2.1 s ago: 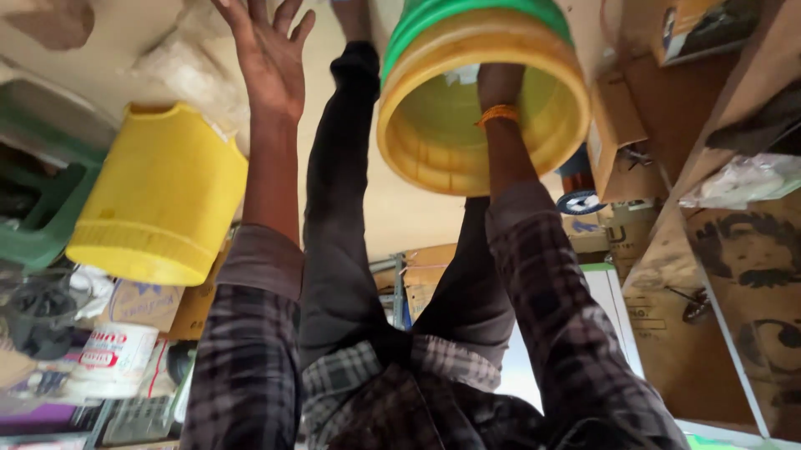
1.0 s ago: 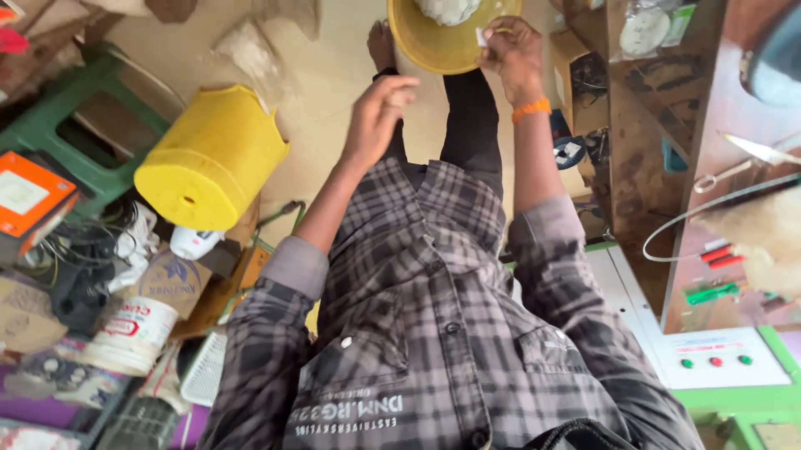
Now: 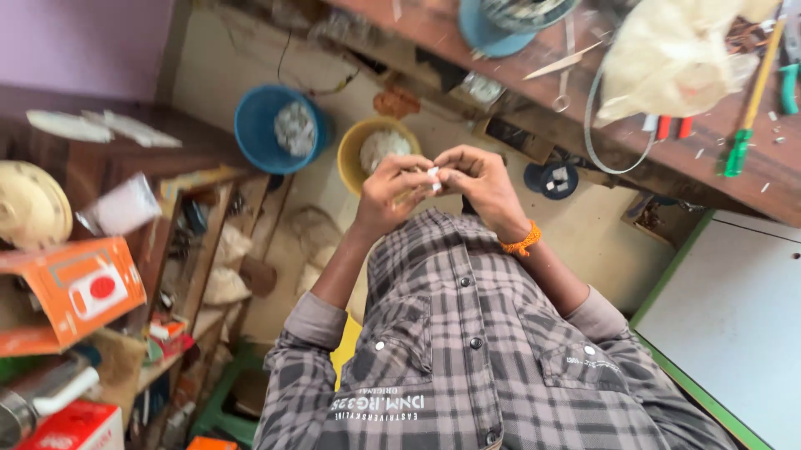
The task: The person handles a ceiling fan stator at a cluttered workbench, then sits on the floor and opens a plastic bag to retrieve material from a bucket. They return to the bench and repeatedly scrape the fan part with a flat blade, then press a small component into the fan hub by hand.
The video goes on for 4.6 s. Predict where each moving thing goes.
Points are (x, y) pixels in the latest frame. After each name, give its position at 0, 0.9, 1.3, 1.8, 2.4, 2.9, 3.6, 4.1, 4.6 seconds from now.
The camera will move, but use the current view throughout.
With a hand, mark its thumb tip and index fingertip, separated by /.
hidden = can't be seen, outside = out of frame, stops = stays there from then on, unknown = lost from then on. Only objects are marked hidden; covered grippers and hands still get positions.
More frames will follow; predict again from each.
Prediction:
small white paper piece: (434, 179) (599, 65) outside outside hidden hidden (569, 38) (547, 58) (553, 44)
crumpled cream plastic bag: (670, 56) (670, 56) (670, 56) (670, 56) (670, 56) (670, 56) (670, 56) (670, 56) (680, 43)
left hand: (432, 191)/(433, 174) (585, 73)/(582, 74) outside (503, 0)/outside (503, 1)/outside outside outside (499, 15)/(505, 1) outside
right hand: (443, 172)/(438, 165) (590, 78)/(606, 66) outside outside outside outside (574, 39)/(579, 41) (553, 62)/(550, 55) (620, 49)/(650, 29)

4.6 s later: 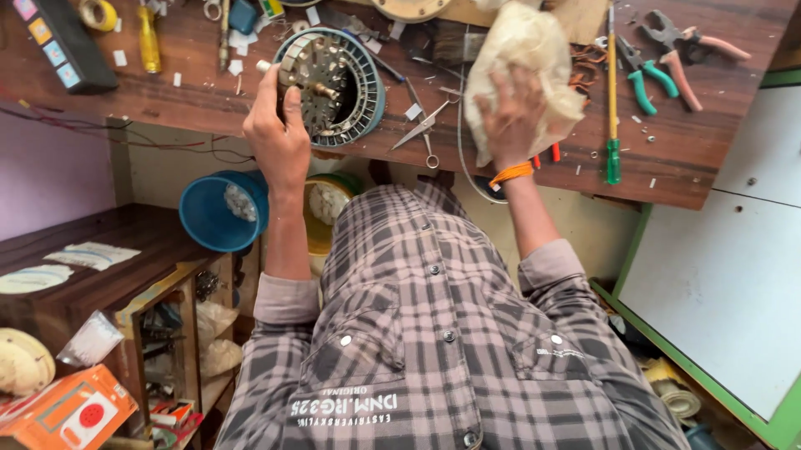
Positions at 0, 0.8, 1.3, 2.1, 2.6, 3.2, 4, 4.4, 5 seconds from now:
slotted metal fan stator: (313, 85) (315, 108) (320, 91) (320, 91) (320, 91) (338, 104) (329, 95) (329, 94) (332, 105)
flat gray metal blade: hidden hidden (410, 61) (422, 87) (424, 86) (398, 106) (389, 96) (393, 96) (413, 82)
left hand: (290, 84)/(276, 59) (271, 70)/(285, 66) (237, 53)/(230, 28) (374, 131)/(311, 53) (310, 57)/(264, 23) (302, 68)/(292, 48) (318, 52)/(323, 39) (319, 50)/(324, 38) (346, 58)/(357, 51)
right hand: (478, 93)/(497, 71) (644, 142)/(645, 137) (403, 58)/(399, 51) (447, 110)/(433, 98) (441, 108)/(435, 110) (404, 123)/(406, 90) (399, 120)/(400, 83) (402, 113)/(397, 78) (426, 84)/(399, 72)

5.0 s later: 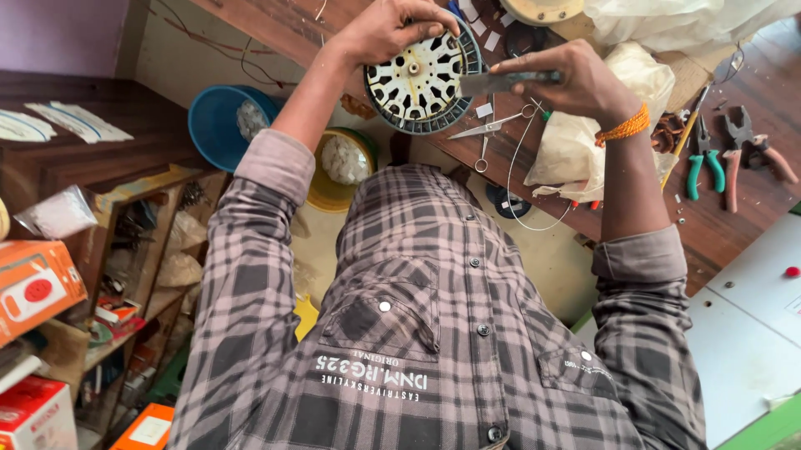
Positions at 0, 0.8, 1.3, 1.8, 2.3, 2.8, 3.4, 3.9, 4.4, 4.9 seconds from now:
slotted metal fan stator: (416, 72) (418, 63) (438, 70) (454, 90) (446, 88) (441, 91) (436, 99) (446, 94) stops
round blue slotted plastic basket: (427, 77) (429, 64) (449, 67) (464, 88) (457, 87) (453, 89) (451, 97) (457, 93) stops
flat gray metal blade: (503, 82) (471, 108) (478, 88) (529, 94) (508, 114) (507, 105) (486, 122) (497, 127) (502, 115) (495, 116)
left hand: (448, 31)/(460, 28) (444, 9)/outside (418, 24)/(424, 9) (451, 40)/(459, 33) (439, 37)/(446, 29) (439, 45)/(450, 36) (444, 53)/(454, 49) (442, 44)/(447, 39) stops
right hand: (514, 91)/(495, 67) (480, 131)/(479, 96) (488, 118)/(491, 87) (535, 123)/(537, 89) (517, 140)/(518, 109) (525, 126)/(519, 98) (498, 138)/(497, 107) (510, 157)/(511, 131) (518, 138)/(519, 110) (505, 142)/(509, 113)

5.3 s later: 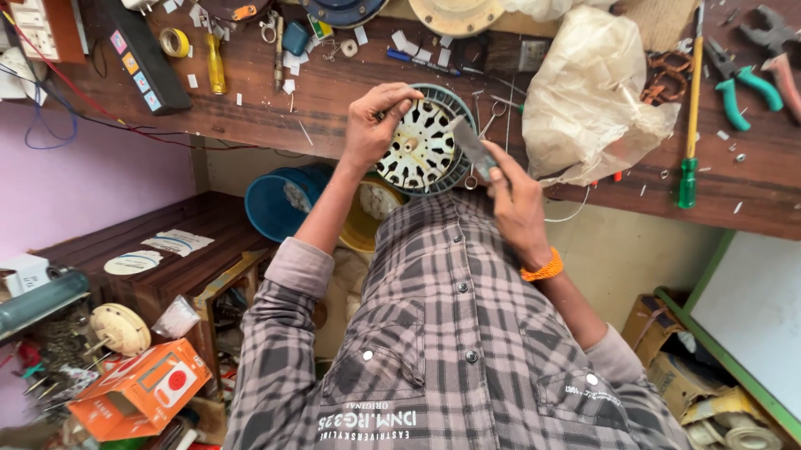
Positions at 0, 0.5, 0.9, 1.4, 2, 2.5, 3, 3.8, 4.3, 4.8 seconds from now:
round blue slotted plastic basket: (428, 136) (430, 137) (429, 138) (425, 139) (430, 137) (432, 145) (433, 148) (425, 145) (431, 144) (419, 150)
left hand: (409, 102)/(415, 93) (405, 102)/(412, 92) (406, 102)/(414, 92) (414, 102)/(423, 96) (429, 98)/(438, 90) (431, 111)/(441, 104) (435, 117)/(444, 108) (402, 72)/(408, 74) (405, 74)/(395, 90) (412, 77)/(400, 84)
right hand: (494, 170)/(487, 141) (498, 176)/(492, 148) (505, 160)/(493, 134) (495, 158)/(482, 132) (495, 156)/(487, 130) (501, 175)/(495, 148) (491, 161)/(484, 132) (492, 165)/(484, 140) (496, 151)/(484, 126) (502, 148)/(483, 125)

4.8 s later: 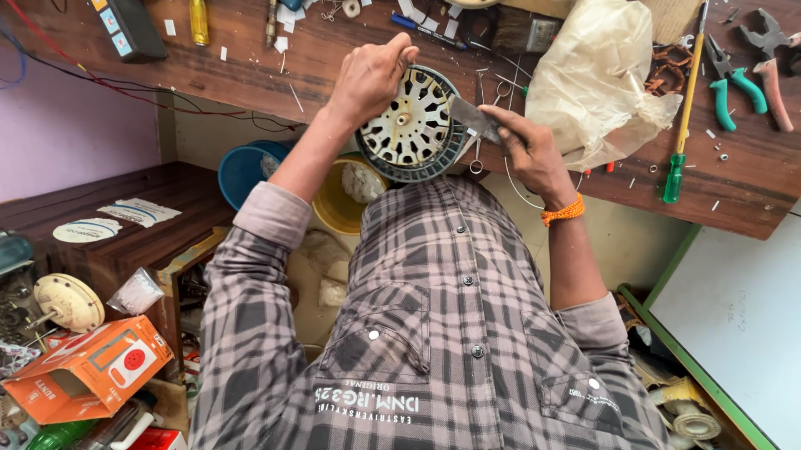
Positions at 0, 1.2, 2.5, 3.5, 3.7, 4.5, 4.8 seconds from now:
slotted metal fan stator: (405, 119) (406, 120) (411, 115) (419, 128) (418, 126) (424, 133) (427, 131)
round blue slotted plastic basket: (416, 127) (415, 130) (419, 125) (424, 136) (423, 134) (432, 136) (438, 135)
flat gray metal blade: (477, 121) (468, 128) (467, 122) (483, 149) (482, 141) (485, 153) (486, 141)
left hand: (415, 47)/(401, 55) (407, 49)/(394, 60) (417, 41)/(401, 61) (416, 42)/(405, 57) (419, 46)/(406, 60) (418, 50)/(410, 65) (427, 61)/(423, 67)
right hand: (502, 130)/(486, 105) (489, 149)/(483, 115) (489, 139)/(483, 110) (502, 169)/(499, 142) (502, 164)/(500, 136) (498, 177)/(499, 147) (499, 166)/(505, 130)

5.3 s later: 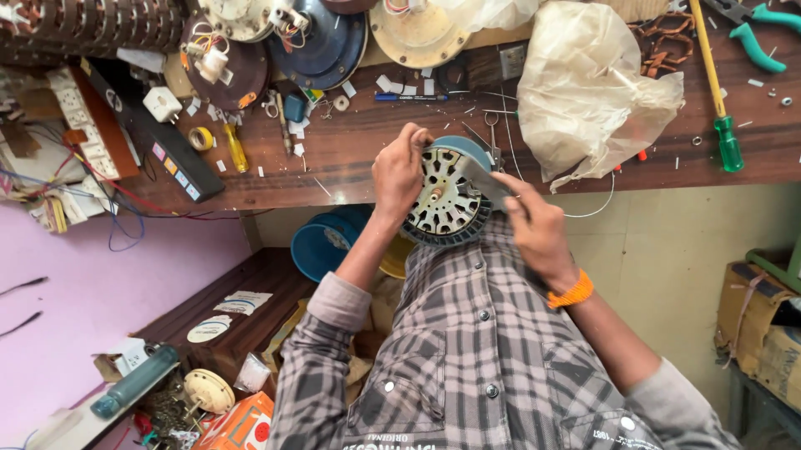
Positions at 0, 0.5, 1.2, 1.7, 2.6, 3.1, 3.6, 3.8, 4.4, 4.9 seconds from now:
left hand: (421, 129)/(424, 136) (395, 127)/(405, 139) (407, 132)/(404, 146) (413, 130)/(406, 140) (433, 118)/(422, 125) (450, 122)/(436, 128) (432, 127)/(423, 136) (442, 131)/(426, 140) (430, 130)/(421, 140) (437, 135)/(422, 146)
right hand: (508, 200)/(501, 174) (504, 214)/(503, 173) (502, 207)/(492, 163) (502, 188)/(483, 159) (506, 196)/(494, 165) (488, 180)/(476, 152) (508, 201)/(498, 169) (507, 198)/(497, 166) (511, 205)/(500, 173) (509, 197)/(496, 163)

